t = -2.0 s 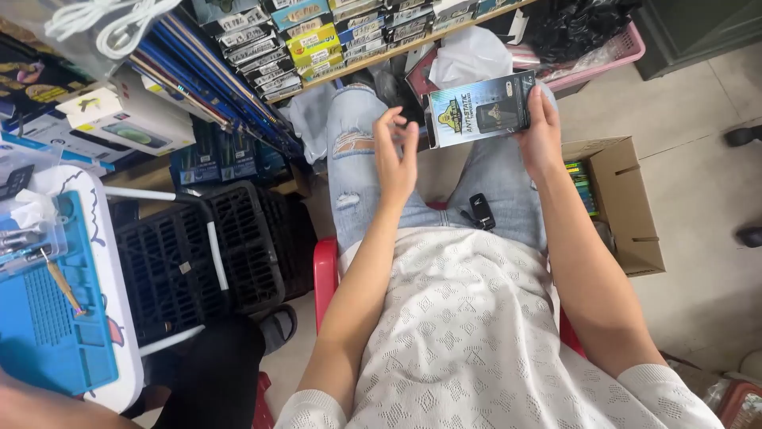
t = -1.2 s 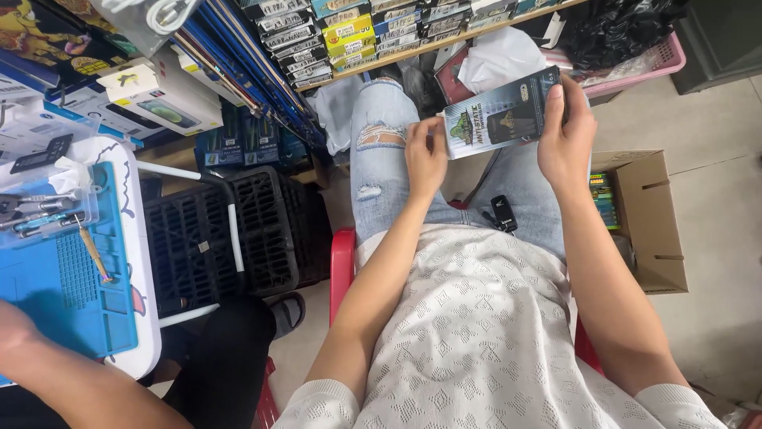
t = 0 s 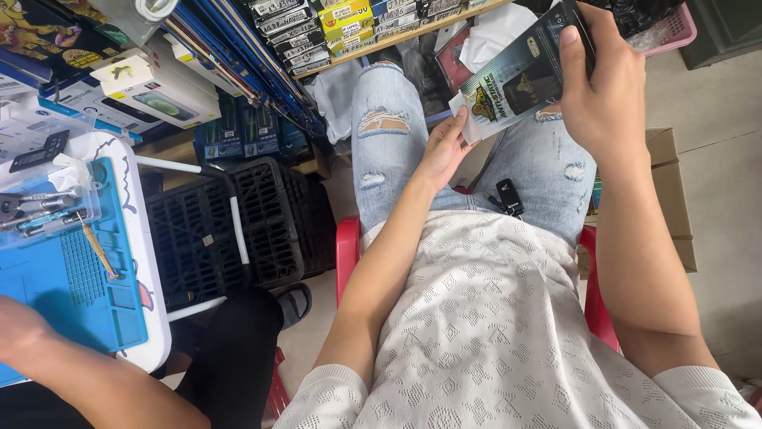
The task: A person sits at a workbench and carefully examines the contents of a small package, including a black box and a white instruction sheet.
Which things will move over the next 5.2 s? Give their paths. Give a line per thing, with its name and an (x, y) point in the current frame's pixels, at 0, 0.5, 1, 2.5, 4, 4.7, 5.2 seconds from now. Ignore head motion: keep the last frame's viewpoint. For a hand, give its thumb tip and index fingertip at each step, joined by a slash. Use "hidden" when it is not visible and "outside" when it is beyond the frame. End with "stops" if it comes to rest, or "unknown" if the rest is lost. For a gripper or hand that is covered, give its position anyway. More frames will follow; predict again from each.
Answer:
printed screen protector package: (524, 72) (528, 74) (529, 78) (578, 68) hidden hidden hidden
stack of white sleeves: (461, 112) (460, 112) (459, 115) (473, 114) (474, 143) (490, 148) (481, 144)
white protective sleeve: hidden hidden hidden hidden (471, 141) (490, 148) (491, 144)
left hand: (463, 112)/(475, 110) (460, 110)/(472, 107) (465, 110)/(476, 110) (464, 109)/(466, 104) (472, 114)/(468, 116) (503, 143)/(489, 129) (488, 127)/(472, 113)
right hand: (573, 31)/(569, 6) (584, 36)/(577, 15) (584, 39)/(577, 26) (605, 54)/(577, 30) (604, 228)/(601, 227) (633, 99)/(631, 97) (507, 113)/(518, 98)

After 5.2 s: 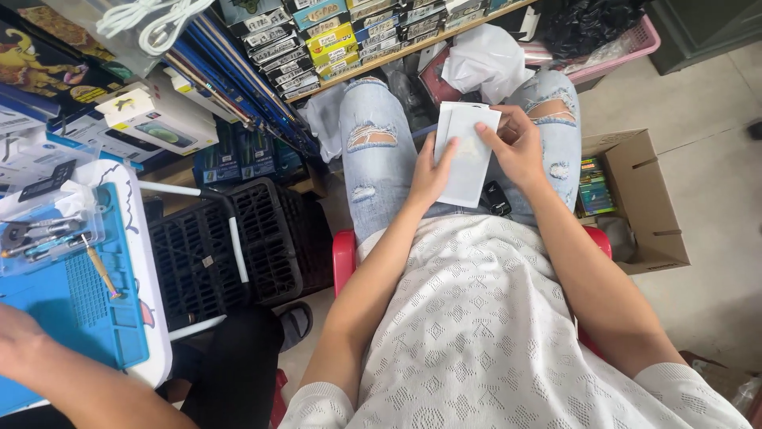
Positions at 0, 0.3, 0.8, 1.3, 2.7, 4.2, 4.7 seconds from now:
stack of white sleeves: (458, 155) (453, 148) (457, 173) stops
white protective sleeve: (468, 155) (487, 141) (487, 131) (483, 144) (500, 140) (457, 129) (457, 128)
black screen protector with gold logo: hidden hidden hidden hidden (550, 87) (493, 110) (495, 111)
left hand: (462, 139)/(449, 128) (448, 133)/(446, 126) (464, 142)/(468, 132) (483, 151)/(477, 157) (462, 147)/(474, 157) (458, 142)/(459, 161) (465, 141)/(463, 161)
right hand: (480, 126)/(489, 111) (515, 110)/(518, 102) (524, 107)/(524, 93) (512, 107)/(510, 110) (551, 93)/(544, 94) (488, 122)/(487, 91) (514, 103)/(522, 70)

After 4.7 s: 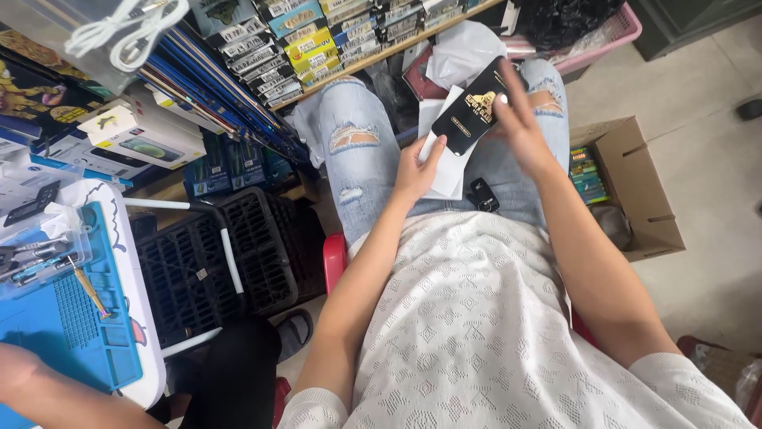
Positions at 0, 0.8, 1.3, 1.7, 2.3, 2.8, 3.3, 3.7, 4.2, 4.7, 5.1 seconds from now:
stack of white sleeves: (444, 164) (442, 162) (432, 155) (445, 164) (444, 163) (440, 161) (445, 162) (447, 164) (447, 160) (443, 163) (463, 160)
white protective sleeve: (442, 125) (436, 123) (423, 125) (441, 125) (440, 124) (435, 123) (442, 123) (445, 126) (457, 155) (451, 161) (472, 163)
black screen protector with gold logo: (479, 106) (474, 102) (453, 89) (478, 107) (477, 105) (471, 102) (482, 103) (483, 101) (496, 110) (492, 109) (535, 72)
left hand: (450, 137)/(450, 158) (441, 138)/(448, 142) (429, 129)/(437, 143) (448, 138)/(450, 156) (447, 136)/(449, 155) (439, 137)/(442, 152) (446, 138)/(450, 149) (452, 140)/(452, 154) (443, 136)/(457, 153) (447, 136)/(455, 159) (466, 146)/(474, 161)
right hand: (497, 97)/(502, 62) (506, 94)/(518, 59) (448, 149)/(434, 140) (503, 96)/(513, 61) (471, 122)/(461, 100) (450, 142)/(446, 101) (512, 89)/(534, 53) (480, 105)/(486, 99) (492, 114)/(495, 106) (499, 115)/(498, 106) (532, 84)/(541, 78)

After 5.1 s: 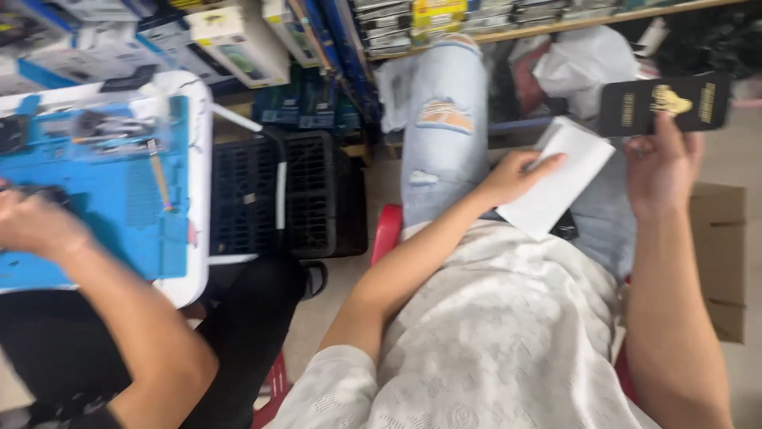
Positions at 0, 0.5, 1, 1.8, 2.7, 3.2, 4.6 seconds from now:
stack of white sleeves: (548, 173) (541, 161) (542, 158) (524, 155) (523, 159) stops
white protective sleeve: (556, 179) (548, 178) (549, 180) (537, 172) (533, 178) (535, 181) (545, 169)
black screen protector with gold logo: (664, 105) (641, 106) (609, 120) (577, 109) (580, 121) (586, 124) hidden
left hand: (559, 160)/(558, 177) (562, 154)/(557, 170) (568, 154)/(566, 164) (537, 146)/(545, 147) (539, 154)/(540, 165) (544, 158)/(549, 158) (541, 154)/(545, 153)
right hand: (655, 117)/(669, 113) (639, 116)/(644, 111) (597, 136)/(601, 123) (715, 140)/(717, 140) (661, 112)/(674, 84) (623, 122)/(627, 95) (585, 135)/(582, 129)

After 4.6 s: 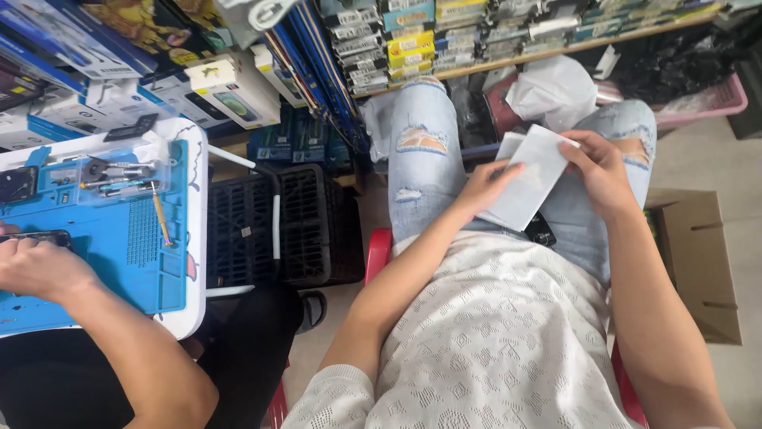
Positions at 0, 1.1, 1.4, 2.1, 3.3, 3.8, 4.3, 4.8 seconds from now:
stack of white sleeves: (505, 173) (511, 184) (517, 185) (524, 187) (523, 188) (526, 186) (524, 186) (518, 187)
white protective sleeve: (529, 178) (694, 123) (737, 247) (633, 298) hidden hidden hidden hidden
left hand: (522, 164)/(527, 164) (511, 168)/(524, 173) (526, 186)/(535, 181) (535, 184)/(539, 182) (533, 186)/(539, 184) (537, 183)/(542, 181) (534, 183)/(540, 182) (530, 182)/(534, 179)
right hand: (561, 143)/(558, 139) (732, 134)/(734, 136) outside (647, 307)/(649, 296) (592, 282)/(592, 268) (608, 304)/(607, 300) (597, 292)/(591, 288) (585, 275)/(580, 280)

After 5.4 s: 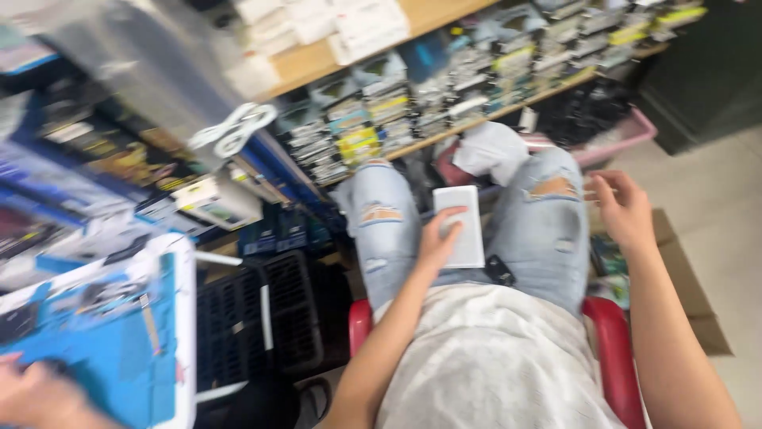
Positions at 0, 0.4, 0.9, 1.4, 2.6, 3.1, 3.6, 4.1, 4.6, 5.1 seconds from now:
stack of white sleeves: (458, 226) (467, 231) (458, 235) (466, 241) (472, 231) (470, 230) (466, 228) (466, 238) (463, 234) (457, 233)
white protective sleeve: hidden (471, 229) (475, 227) (480, 226) (488, 232) (486, 233) (476, 228) (472, 237) (469, 236) (459, 230)
black screen protector with gold logo: hidden hidden hidden hidden (514, 183) (519, 179) (546, 172) (505, 195) (503, 193) (491, 184)
left hand: (458, 225)/(465, 211) (474, 229)/(469, 212) (468, 226)/(461, 202) (478, 223)/(475, 223) (491, 226)/(485, 240) (489, 225)/(485, 239) (475, 220)/(472, 228) (472, 221)/(474, 235) (468, 219)/(473, 224) (460, 214)/(462, 213)
right hand: (596, 185)/(588, 180) (492, 200)/(492, 192) (498, 199)/(498, 190) (503, 196)/(496, 189) (515, 182)/(512, 186) (522, 178)/(521, 185) (563, 164)/(556, 175) (521, 185)/(512, 181) (523, 187)/(525, 156) (487, 228)/(465, 211)

